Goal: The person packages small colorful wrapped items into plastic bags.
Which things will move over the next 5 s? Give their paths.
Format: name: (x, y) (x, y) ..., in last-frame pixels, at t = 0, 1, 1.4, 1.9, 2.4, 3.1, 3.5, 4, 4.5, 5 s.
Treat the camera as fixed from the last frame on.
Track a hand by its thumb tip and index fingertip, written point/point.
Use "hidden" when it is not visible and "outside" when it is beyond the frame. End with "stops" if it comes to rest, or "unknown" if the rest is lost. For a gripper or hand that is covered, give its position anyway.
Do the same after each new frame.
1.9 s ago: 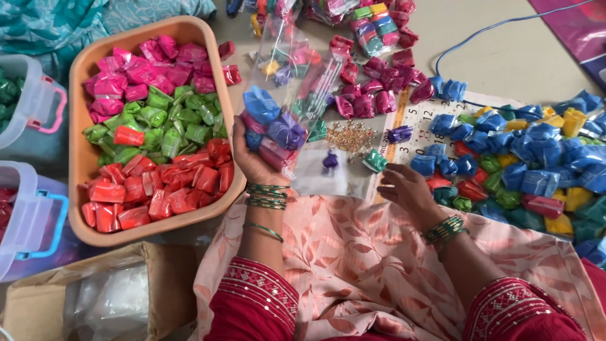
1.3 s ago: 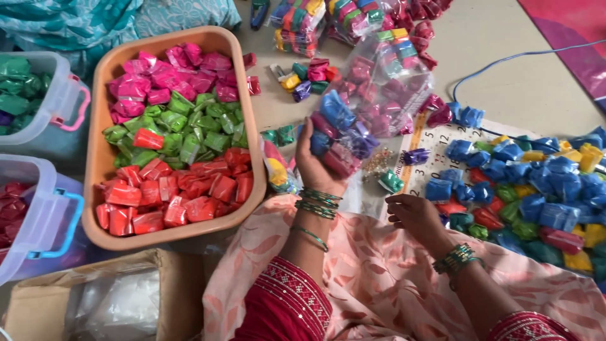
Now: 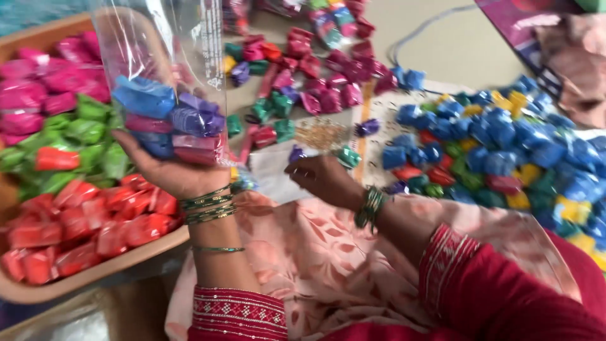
clear plastic bag of colorful packets: (169, 95) (362, 125) (378, 137) (389, 145) (388, 149) (386, 142) (396, 151) (385, 150) (391, 144) (377, 146)
bright red wrapped packet: hidden (441, 122) (469, 109) (463, 98) (419, 136) (401, 150) (391, 171) (374, 170) (379, 166) (373, 165)
left hand: (108, 128)/(145, 87) (310, 117)/(332, 107) (329, 126)/(357, 114) (339, 129)/(367, 122) (344, 129)/(349, 138) (342, 124)/(348, 124) (348, 126)/(358, 123) (344, 121)/(355, 120) (337, 120)/(345, 117) (331, 120)/(343, 116)
right hand: (296, 177)/(291, 170) (458, 120)/(455, 119) (494, 105)/(489, 94) (490, 93)/(488, 79) (440, 130)/(432, 120) (421, 144)/(416, 140) (401, 166)/(403, 167) (384, 166)/(390, 170) (402, 163)/(396, 153) (385, 162)/(387, 161)

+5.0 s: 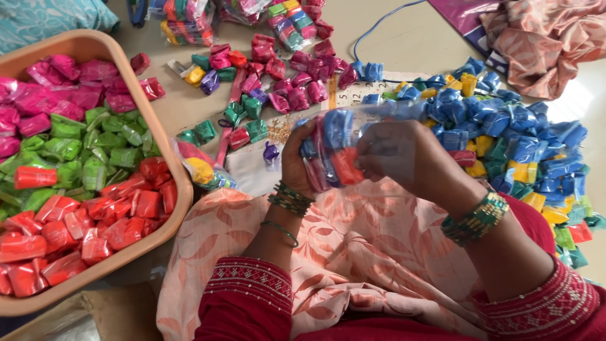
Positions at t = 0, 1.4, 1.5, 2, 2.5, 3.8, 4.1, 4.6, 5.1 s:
clear plastic bag of colorful packets: (355, 147) (346, 131) (349, 130) (305, 110) (304, 102) (357, 148) (351, 146) (353, 146) (340, 144)
bright red wrapped packet: (347, 166) (343, 150) (345, 149) (321, 129) (316, 116) (360, 166) (356, 164) (363, 164) (351, 161)
light green wrapped packet: hidden hidden hidden (358, 171) (342, 169) (365, 136) (359, 134) (352, 125) (323, 126)
left hand: (308, 124)/(320, 119) (288, 124)/(298, 121) (288, 125)/(297, 122) (256, 116)/(268, 109) (246, 106)/(256, 100) (309, 126)/(321, 124) (304, 122)/(313, 124) (311, 123)/(322, 121) (306, 122)/(320, 118)
right hand: (359, 163)/(362, 161) (421, 151)/(426, 152) (419, 150)/(426, 150) (371, 161)/(365, 163) (344, 180)/(342, 161) (382, 141)/(367, 117) (383, 134)/(377, 125) (368, 139)/(366, 116) (334, 137)/(332, 117)

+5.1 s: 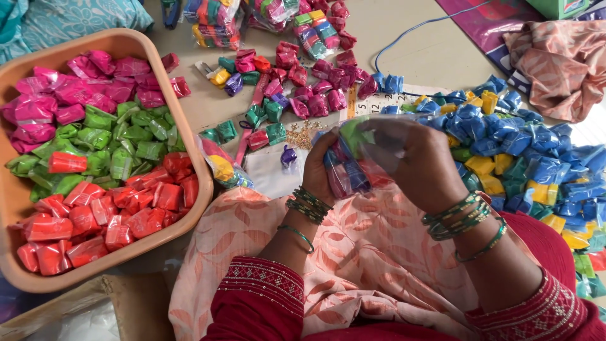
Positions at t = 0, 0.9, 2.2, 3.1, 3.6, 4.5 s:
clear plastic bag of colorful packets: (365, 156) (375, 153) (385, 140) (372, 138) (374, 137) (328, 122)
bright red wrapped packet: (375, 173) (394, 172) (381, 162) (366, 159) (369, 160) (333, 144)
light green wrapped packet: (354, 136) (372, 135) (367, 125) (353, 120) (358, 119) (321, 104)
left hand: (333, 132)/(347, 129) (359, 142)/(364, 130) (336, 130)/(349, 126) (322, 127)/(337, 119) (323, 125)/(336, 118) (285, 119)/(300, 107)
right hand: (365, 149)/(363, 129) (388, 138)/(387, 125) (496, 76)/(499, 94) (457, 106)/(460, 95) (390, 185)/(410, 139) (559, 76)/(574, 49)

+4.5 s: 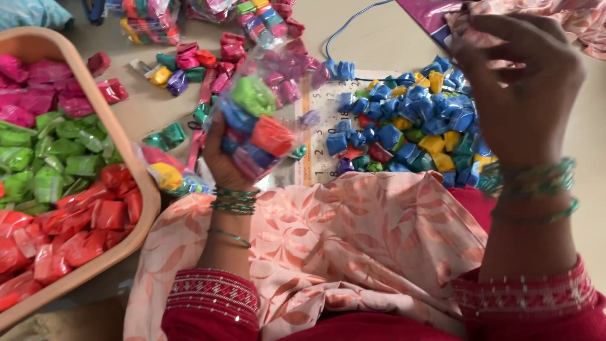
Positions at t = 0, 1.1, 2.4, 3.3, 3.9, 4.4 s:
clear plastic bag of colorful packets: (263, 114) (303, 127) (293, 120) (268, 114) (273, 115) (269, 111)
bright red wrapped packet: (273, 136) (300, 147) (292, 140) (288, 129) (286, 129) (286, 116)
light green wrapped packet: (253, 96) (286, 108) (274, 101) (269, 93) (264, 93) (259, 88)
dark red wrapped packet: (381, 153) (381, 153) (381, 153) (347, 138) (354, 157) (353, 157)
left hand: (214, 116)/(231, 101) (241, 122)/(251, 119) (230, 117)/(242, 111) (195, 114)/(231, 100) (194, 115)/(227, 97) (193, 118)/(225, 98)
right hand: (464, 46)/(475, 17) (409, 127)/(413, 128) (384, 139)/(388, 133) (373, 132)/(362, 129) (366, 150)/(363, 152) (372, 150)/(366, 150)

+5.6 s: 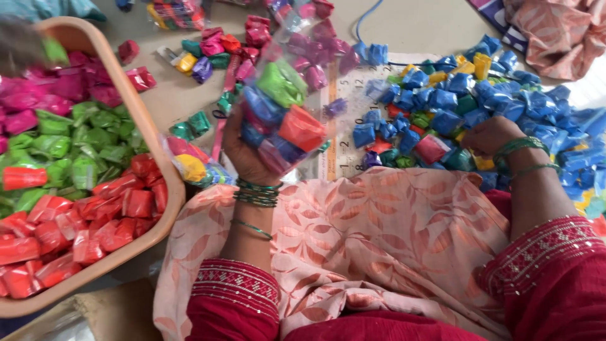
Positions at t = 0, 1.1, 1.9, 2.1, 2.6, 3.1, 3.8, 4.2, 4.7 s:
clear plastic bag of colorful packets: (289, 104) (317, 118) (285, 110) (295, 113) (303, 120) (310, 118) (298, 118) (311, 117) (291, 102)
bright red wrapped packet: (302, 128) (321, 138) (296, 132) (306, 136) (318, 141) (320, 139) (314, 140) (321, 138) (308, 122)
light green wrapped packet: (281, 83) (306, 96) (277, 93) (290, 97) (303, 103) (305, 99) (298, 101) (306, 100) (288, 84)
left hand: (232, 109)/(256, 90) (254, 110)/(280, 95) (226, 112)/(252, 99) (237, 111)/(263, 101) (250, 116)/(270, 108) (240, 109)/(273, 102) (234, 112)/(271, 98) (239, 110)/(274, 101) (219, 107)/(260, 90)
right hand: (462, 141)/(465, 144) (449, 132)/(445, 127) (477, 115)/(480, 123) (445, 129)/(444, 123) (438, 135)/(449, 126) (435, 138)/(448, 123) (428, 125)/(438, 120) (424, 122)/(444, 112) (380, 149)/(380, 146)

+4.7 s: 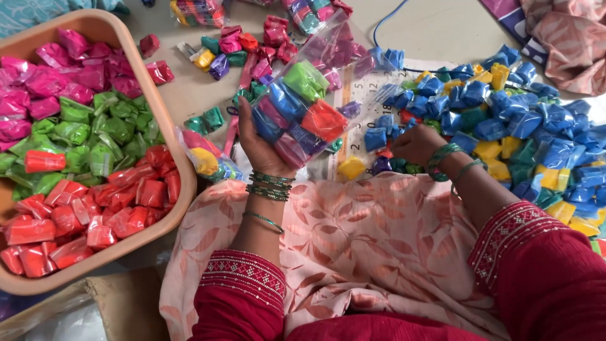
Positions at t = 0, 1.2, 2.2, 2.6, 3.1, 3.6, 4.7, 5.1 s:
clear plastic bag of colorful packets: (308, 99) (300, 104) (300, 103) (306, 113) (316, 114) (327, 127) (350, 141) (348, 140)
bright red wrapped packet: (324, 120) (320, 119) (321, 121) (320, 131) (318, 139) (323, 152) (337, 167) (335, 164)
light green wrapped packet: (306, 81) (297, 79) (298, 79) (302, 90) (303, 97) (313, 106) (347, 122) (351, 117)
yellow wrapped packet: (351, 168) (334, 174) (349, 177) (347, 173) (356, 153) (370, 104) (355, 172) (350, 164)
left hand: (235, 100)/(277, 85) (225, 101)/(269, 82) (227, 101)/(269, 82) (237, 109)/(269, 94) (257, 110)/(274, 97) (268, 111)/(290, 99) (297, 115)/(310, 107) (301, 116)/(315, 107)
right hand: (391, 153)/(391, 150) (327, 178)/(343, 171) (352, 170)/(356, 169) (355, 168)/(355, 169) (367, 146)/(367, 150) (401, 89)/(398, 83) (369, 163)/(370, 159) (361, 152)/(375, 156)

